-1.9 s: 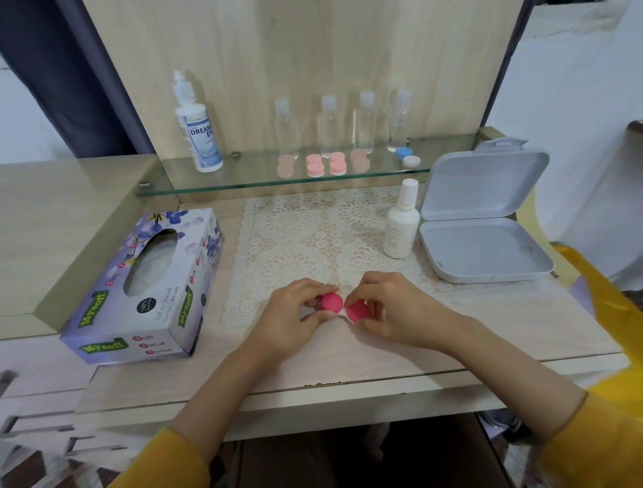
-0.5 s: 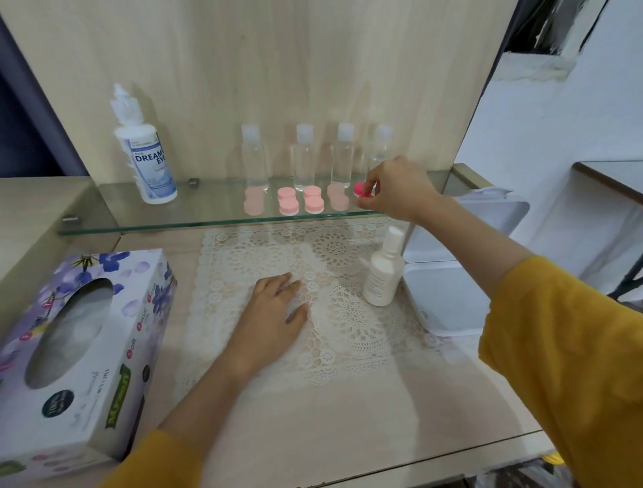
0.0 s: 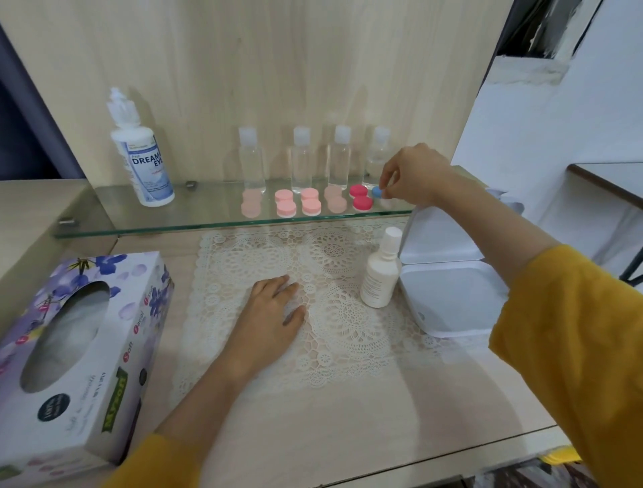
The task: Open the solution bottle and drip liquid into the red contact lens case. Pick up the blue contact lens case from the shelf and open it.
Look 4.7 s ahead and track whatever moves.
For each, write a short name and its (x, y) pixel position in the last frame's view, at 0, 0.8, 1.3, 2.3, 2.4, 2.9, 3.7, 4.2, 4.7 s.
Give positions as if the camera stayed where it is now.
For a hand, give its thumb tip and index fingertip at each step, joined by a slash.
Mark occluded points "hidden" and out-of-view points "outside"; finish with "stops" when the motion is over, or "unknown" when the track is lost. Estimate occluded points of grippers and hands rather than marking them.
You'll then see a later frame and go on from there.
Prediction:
clear contact lens case base: (382, 198) (375, 191) (319, 352) (322, 368) stops
blue lens case cap: (378, 192) (367, 182) (309, 349) (310, 371) (310, 371) (309, 370) (299, 363) (283, 381) (283, 381)
white lens case cap: hidden hidden (333, 350) (335, 363) stops
left hand: (304, 299)/(298, 269) (301, 297)/(297, 274) (290, 345)/(293, 332) (315, 377)/(312, 356) (319, 376)/(308, 351) (311, 374)/(318, 348) (315, 370)/(306, 347) (312, 385)/(302, 345) (318, 382)/(308, 358)
right hand: (381, 190)/(380, 186) (379, 200)/(367, 185) (340, 355)/(326, 344) (331, 373)/(323, 360) (329, 374)/(323, 359) (328, 373)/(323, 358) (327, 373)/(323, 358) (327, 377)/(323, 360) (323, 373)/(329, 359)

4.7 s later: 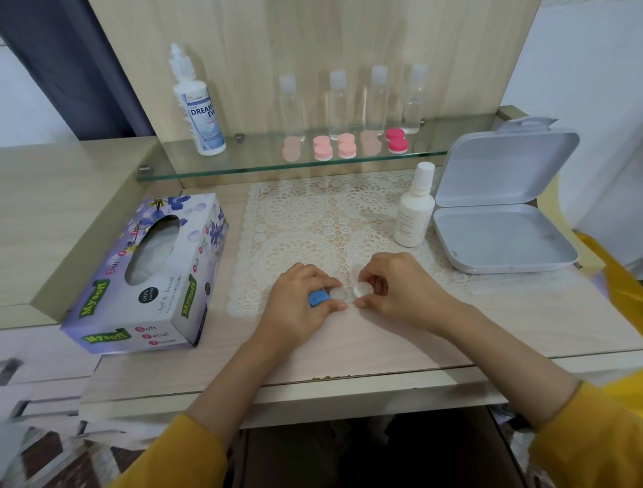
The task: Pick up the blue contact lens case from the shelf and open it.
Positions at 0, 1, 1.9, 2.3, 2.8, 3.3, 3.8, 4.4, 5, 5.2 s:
clear contact lens case base: (351, 293) (351, 295) (350, 295) (352, 295) (366, 276) (510, 222) (505, 227) (512, 229) (400, 265) (360, 285)
white lens case cap: (363, 289) (365, 291) (387, 290) (390, 299) stops
left hand: (349, 303)/(341, 285) (349, 302)/(343, 281) (347, 301)/(342, 279) (348, 300)/(343, 277) (349, 303)/(341, 268) (427, 283)/(416, 256) (424, 283)/(415, 259) (423, 283)/(416, 258) (357, 260)/(356, 243) (302, 268)/(308, 254)
right hand: (355, 297)/(360, 287) (370, 292)/(346, 286) (384, 291)/(378, 280) (358, 302)/(360, 276) (373, 286)/(378, 267) (510, 229)/(516, 213) (527, 238)/(515, 220) (530, 238)/(518, 222) (406, 272)/(408, 251) (368, 290)/(368, 269)

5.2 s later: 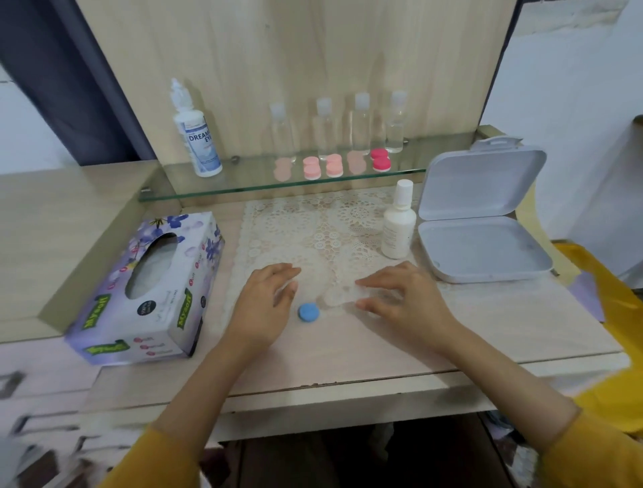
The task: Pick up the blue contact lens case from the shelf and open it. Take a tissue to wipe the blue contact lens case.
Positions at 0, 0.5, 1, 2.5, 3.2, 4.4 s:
clear contact lens case base: (344, 295) (338, 310) stops
white tissue: (152, 267) (152, 267) (152, 267) (149, 265) (278, 263) (308, 286)
left hand: (292, 281)/(298, 267) (288, 301)/(288, 279) (264, 274)/(268, 265) (145, 239)/(143, 236) (270, 260)/(283, 259) (287, 267)/(296, 265)
right hand: (354, 300)/(354, 280) (344, 316)/(343, 291) (301, 276)/(303, 257) (229, 295)/(231, 273) (283, 237)/(277, 242) (330, 269)/(310, 244)

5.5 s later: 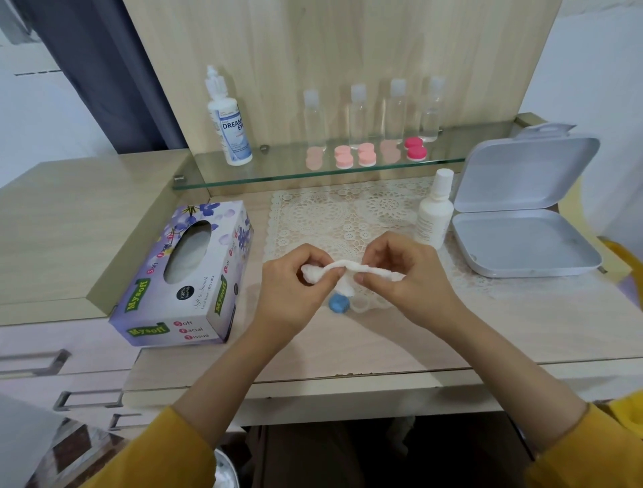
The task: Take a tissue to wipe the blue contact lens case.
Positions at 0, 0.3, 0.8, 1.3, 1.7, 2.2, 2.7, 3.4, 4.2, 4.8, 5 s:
clear contact lens case base: (368, 301) (368, 301) (368, 301) (375, 299) (375, 303) (374, 305) (375, 305) (376, 307) (376, 306) (376, 302) (382, 296)
white tissue: (348, 274) (350, 290) (336, 290) (348, 307) (356, 308) (357, 316) (358, 315) (360, 316) (357, 318) (352, 307) (354, 310)
left hand: (342, 269)/(337, 267) (360, 282)/(356, 270) (331, 291)/(349, 271) (353, 313)/(358, 280) (353, 301)/(353, 299) (353, 310)/(356, 302) (356, 307)/(353, 310) (357, 310)/(360, 311) (353, 307)/(353, 313) (351, 298)/(351, 286) (357, 292)/(359, 289)
right hand: (353, 276)/(363, 271) (360, 276)/(358, 273) (380, 277)/(373, 270) (375, 304)/(368, 287) (376, 313)/(367, 297) (376, 314)/(372, 296) (376, 313)/(369, 295) (377, 314)/(371, 297) (374, 312)/(368, 293) (376, 309)/(368, 291) (374, 302)/(370, 283)

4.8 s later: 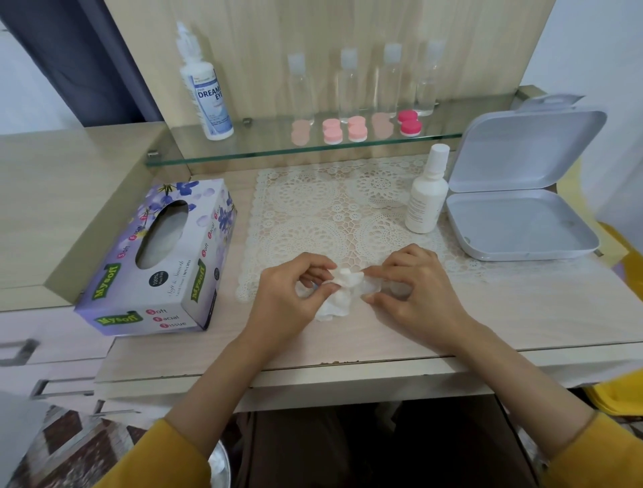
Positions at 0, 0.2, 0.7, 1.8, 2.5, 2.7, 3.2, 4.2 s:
white tissue: (339, 293) (341, 296) (351, 296) (406, 290) (374, 284) (374, 282) (376, 283) (378, 292)
left hand: (338, 283)/(338, 270) (344, 277)/(346, 273) (355, 274)/(357, 268) (359, 285)/(359, 269) (354, 291)/(358, 279) stops
right hand: (364, 294)/(357, 275) (363, 287)/(359, 268) (361, 273)/(368, 271) (380, 281)/(370, 272) (381, 282)/(374, 284) (378, 282)/(370, 279) (374, 278)/(371, 284) (375, 289)/(375, 291)

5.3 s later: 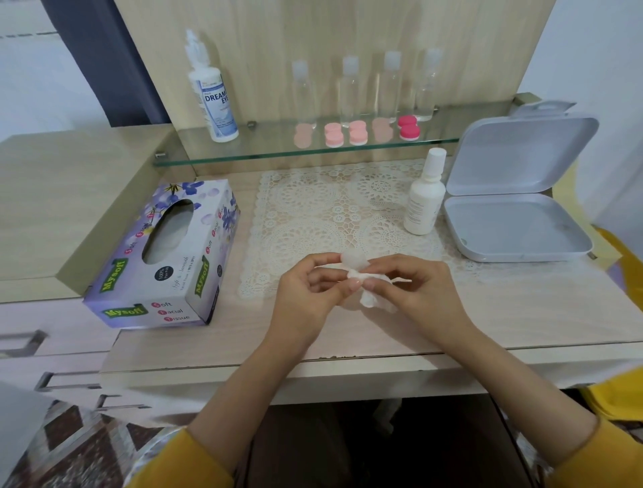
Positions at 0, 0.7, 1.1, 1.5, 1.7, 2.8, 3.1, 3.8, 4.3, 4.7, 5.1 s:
clear contact lens case base: (354, 265) (386, 273) (377, 273) (373, 271) (371, 276) (368, 289) (370, 285) (365, 288) (362, 281) (353, 260) (352, 267)
white tissue: (369, 287) (344, 285) (345, 287) (358, 299) (352, 300) (349, 306) (349, 300) (345, 306) (344, 301) (356, 291) (394, 277)
left hand: (361, 280)/(348, 255) (322, 262)/(338, 260) (357, 285)/(346, 272) (364, 289)/(356, 287) (356, 287)/(345, 285) (362, 293)/(358, 282) (354, 288)/(358, 280) (362, 295)/(356, 284) (360, 291)/(359, 271) (342, 260)/(345, 250) (347, 266)/(347, 251)
right hand: (358, 281)/(360, 271) (385, 272)/(378, 267) (383, 275)/(382, 262) (382, 276)/(377, 263) (382, 279)/(373, 268) (378, 293)/(365, 282) (378, 286)/(368, 275) (373, 289)/(364, 280) (366, 288)/(361, 270) (364, 289)/(377, 291) (387, 267)/(395, 271)

